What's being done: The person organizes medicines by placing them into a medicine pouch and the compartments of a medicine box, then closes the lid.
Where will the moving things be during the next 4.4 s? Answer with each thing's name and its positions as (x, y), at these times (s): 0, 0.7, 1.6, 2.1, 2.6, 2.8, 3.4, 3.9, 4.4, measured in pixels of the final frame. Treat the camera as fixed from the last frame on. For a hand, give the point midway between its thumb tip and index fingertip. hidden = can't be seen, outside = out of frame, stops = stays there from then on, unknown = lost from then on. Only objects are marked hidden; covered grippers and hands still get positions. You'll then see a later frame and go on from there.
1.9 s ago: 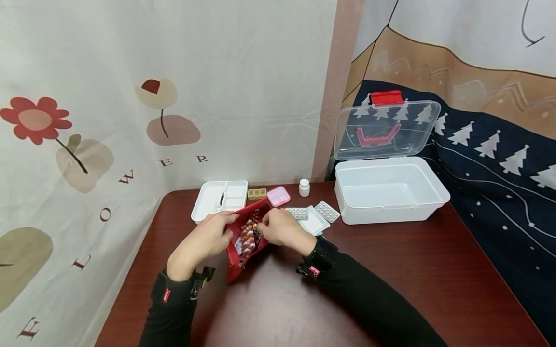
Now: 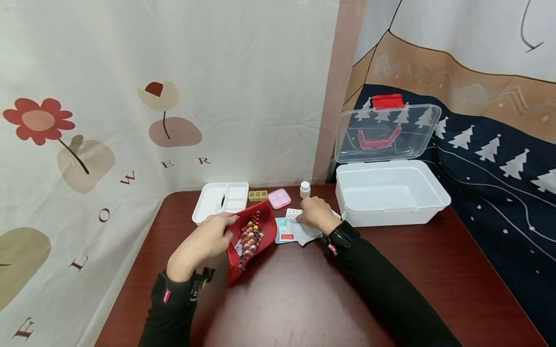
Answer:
silver blister pack of small pills: (295, 215) (292, 216) (250, 236) (244, 244) stops
right hand: (303, 218) (300, 214) (258, 236) (251, 239) (254, 239) (260, 236) (296, 210) (305, 217) (307, 218)

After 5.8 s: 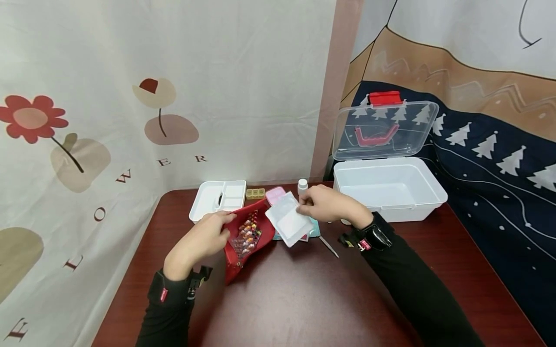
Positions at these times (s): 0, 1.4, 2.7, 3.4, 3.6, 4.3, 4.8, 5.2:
white dressing packet: (288, 219) (245, 232) stops
red and white wipe sachets: (304, 237) (304, 237) (304, 237) (291, 231) (292, 231) (296, 230) (288, 223) (269, 227)
right hand: (303, 214) (255, 235) (291, 222) (299, 235) (300, 235) (300, 222) (294, 218) (276, 223)

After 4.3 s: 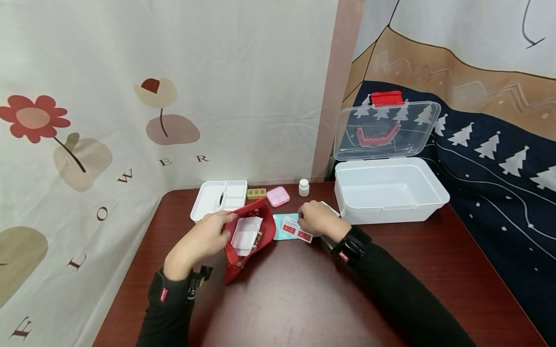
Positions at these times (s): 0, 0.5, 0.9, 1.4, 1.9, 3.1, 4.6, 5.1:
red and white wipe sachets: (297, 230) (289, 223) (270, 228) (255, 227) (249, 230) (243, 232) stops
teal flat packet: (283, 227) (283, 227) (283, 227) (283, 227) (283, 227) (283, 227) (296, 226) (296, 224)
right hand: (301, 222) (295, 218) (277, 223) (263, 227) (258, 226) (296, 212) (305, 222) (304, 220)

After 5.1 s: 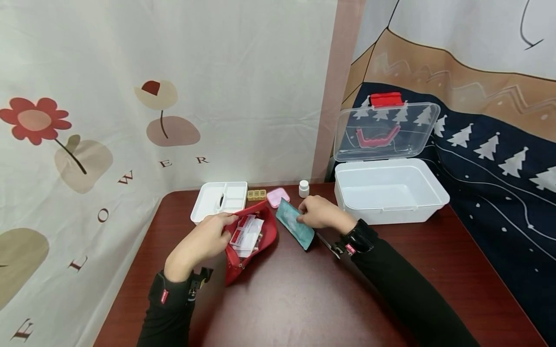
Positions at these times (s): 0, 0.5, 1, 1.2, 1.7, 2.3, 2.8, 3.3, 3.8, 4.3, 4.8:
teal flat packet: (295, 225) (285, 230) (261, 229) (251, 231) (248, 236) stops
thin metal tweezers: (328, 246) (328, 246) (328, 246) (328, 246) (328, 246) (328, 246) (328, 246) (323, 240) (325, 243) (287, 229) (266, 231)
right hand: (304, 221) (295, 225) (267, 231) (257, 236) (255, 240) (293, 222) (318, 227) (329, 247) (328, 245) (289, 230) (271, 226)

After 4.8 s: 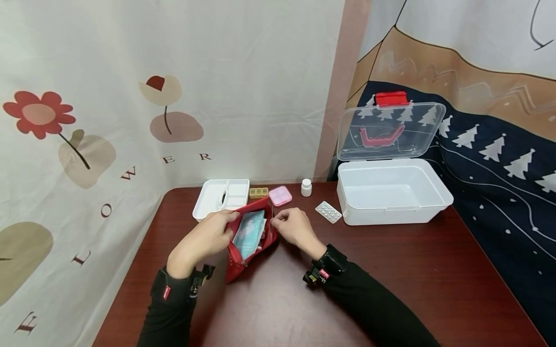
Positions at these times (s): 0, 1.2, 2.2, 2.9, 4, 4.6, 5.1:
silver blister pack of white tablets: (328, 212) (328, 212) hidden (315, 213) (260, 230) (240, 236) (240, 236)
right hand: (273, 224) (295, 224) (325, 212) (321, 217) (269, 224) (260, 225) (285, 240)

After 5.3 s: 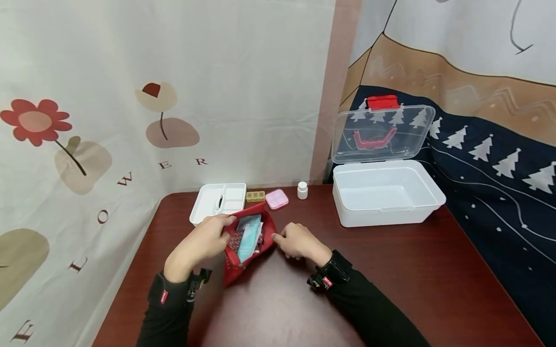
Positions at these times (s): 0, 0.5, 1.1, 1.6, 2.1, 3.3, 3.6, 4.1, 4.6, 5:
red zipper pouch: (248, 243) (248, 243) (266, 230) (274, 228) (278, 228) (278, 225) (280, 231) stops
teal flat packet: (249, 238) (249, 238) (268, 224) (276, 226) (277, 225) (277, 222) (280, 225) (280, 217) hidden hidden
left hand: (232, 226) (233, 226) (256, 218) (259, 214) (268, 219) (274, 269) (269, 269) (269, 264) (256, 267) (257, 263)
right hand: (280, 247) (275, 249) (288, 224) (293, 222) (291, 230) (282, 266) (289, 249) (291, 237) (305, 200) (307, 190)

